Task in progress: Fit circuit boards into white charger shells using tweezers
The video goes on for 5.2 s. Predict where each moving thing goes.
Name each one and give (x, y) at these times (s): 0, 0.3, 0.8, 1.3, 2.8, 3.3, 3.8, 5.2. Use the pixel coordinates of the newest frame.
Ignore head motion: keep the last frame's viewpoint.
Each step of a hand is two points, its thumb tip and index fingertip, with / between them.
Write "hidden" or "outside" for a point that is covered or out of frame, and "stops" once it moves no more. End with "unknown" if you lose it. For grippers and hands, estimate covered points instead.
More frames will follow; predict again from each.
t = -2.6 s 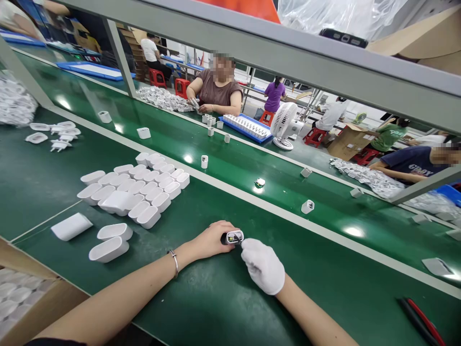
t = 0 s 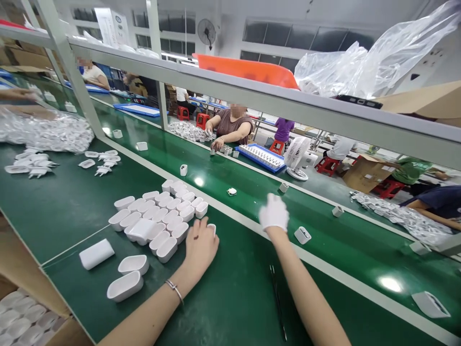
black tweezers: (277, 300) (277, 300) (277, 300) (277, 300) (277, 300) (277, 300) (277, 300) (306, 283)
white charger shell: (178, 174) (166, 158) stops
white charger shell: (210, 230) (224, 236) (238, 244) (275, 271) (285, 277) (285, 283) (288, 285) (287, 277)
circuit board with white cover: (231, 191) (226, 191) (281, 254) (295, 252) (289, 290) (280, 288) (276, 287) (274, 275)
left hand: (212, 232)/(212, 233) (225, 241)/(222, 223) (233, 251)/(232, 237) (263, 277)/(262, 252) (265, 285)/(275, 266) (266, 286)/(278, 269) (264, 288)/(279, 271) (272, 283)/(270, 264)
right hand: (262, 207)/(266, 197) (222, 191)/(224, 189) (281, 262)/(283, 246) (285, 269)/(289, 250) (289, 296)/(294, 283) (283, 303)/(286, 286) (280, 304)/(279, 279) (293, 278)/(292, 278)

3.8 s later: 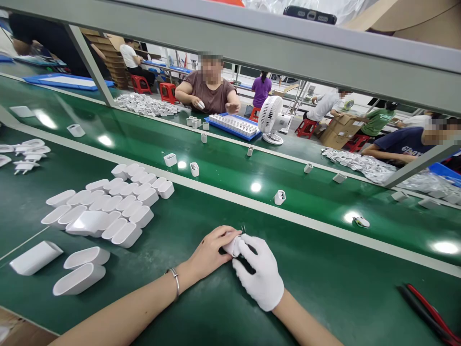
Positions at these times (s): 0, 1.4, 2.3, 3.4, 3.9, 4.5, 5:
black tweezers: (243, 231) (268, 236) (250, 252) stops
white charger shell: (232, 246) (236, 237) (234, 249) (156, 166) stops
white charger shell: (36, 258) (36, 258) (36, 258) hidden (187, 239) (226, 266) (239, 265)
circuit board with white cover: (238, 246) (238, 237) (243, 258) hidden hidden hidden hidden
circuit board with white cover: (362, 222) (362, 222) (362, 222) (292, 210) (272, 246) (262, 277) (263, 290)
left hand: (231, 249)/(243, 232) (236, 244)/(236, 228) (236, 257)/(239, 236) unknown
right hand: (243, 259)/(240, 240) (256, 235)/(257, 235) (253, 253)/(252, 226) (287, 207)/(289, 202) (270, 241)/(276, 228) (256, 279)/(263, 259) (254, 288)/(261, 272)

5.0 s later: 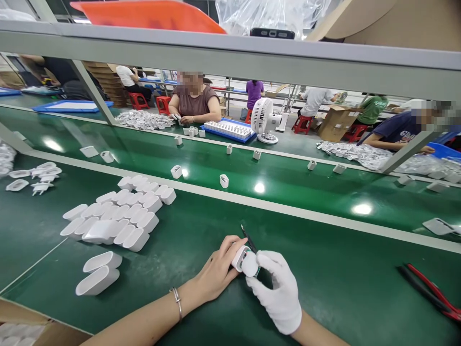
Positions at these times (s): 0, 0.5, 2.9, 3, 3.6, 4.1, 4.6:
white charger shell: (241, 258) (240, 262) hidden (233, 303) (258, 269) (246, 258) (245, 262)
circuit board with white cover: (249, 263) (248, 267) hidden (240, 311) (259, 268) (246, 260) (246, 275)
left hand: (238, 263)/(246, 239) (233, 261)/(246, 245) (168, 199)/(168, 202) (170, 200)/(171, 203) (257, 277)/(259, 258) (248, 265)/(251, 254) (245, 279)/(247, 247)

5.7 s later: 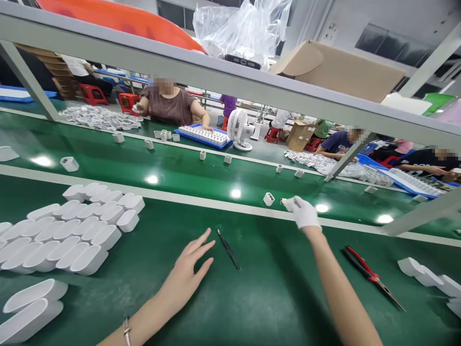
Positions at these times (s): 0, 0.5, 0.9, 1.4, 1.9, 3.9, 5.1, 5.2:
white charger shell: (290, 204) (279, 207) (271, 210) stops
white charger shell: (27, 320) (27, 320) (16, 328) (118, 264) (220, 239) (230, 278) (236, 283) (236, 283)
white charger shell: (35, 294) (35, 294) (35, 294) (111, 250) stops
circuit board with white cover: (283, 202) (283, 202) (269, 204) (257, 251) (254, 247) (238, 282) (239, 287) (239, 286)
left hand: (210, 259)/(216, 241) (57, 304)/outside (54, 315)/(28, 293) (129, 268)/(111, 251) (216, 246)/(218, 238) (224, 272)/(237, 266) (250, 306)/(244, 277) (250, 308)/(244, 277)
right hand: (290, 202)/(288, 207) (283, 200)/(286, 193) (267, 202)/(271, 200) (259, 258)/(258, 244) (262, 254)/(258, 234) (242, 277)/(237, 269) (242, 283)/(231, 274) (241, 284)/(231, 273)

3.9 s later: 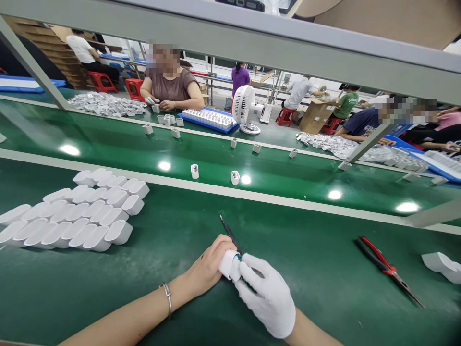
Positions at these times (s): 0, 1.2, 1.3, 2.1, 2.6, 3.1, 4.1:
black tweezers: (229, 232) (229, 232) (229, 232) (224, 222) (247, 239) (244, 246) (245, 253)
white charger shell: (228, 263) (233, 270) (233, 269) (218, 244) (222, 248) (224, 252) (225, 258)
circuit board with white cover: (236, 268) (237, 273) (237, 273) (221, 242) (225, 249) (226, 252) (227, 258)
left hand: (224, 257)/(236, 253) (247, 292)/(243, 263) (247, 294)/(243, 263) (224, 248)/(232, 226) (226, 255)/(233, 223) (229, 255)/(234, 226) (229, 261)/(233, 226)
right hand: (240, 263)/(236, 255) (238, 272)/(229, 261) (237, 272)/(228, 260) (230, 235)/(234, 220) (254, 243)/(248, 241) (253, 248)/(245, 249) (254, 254)/(251, 264)

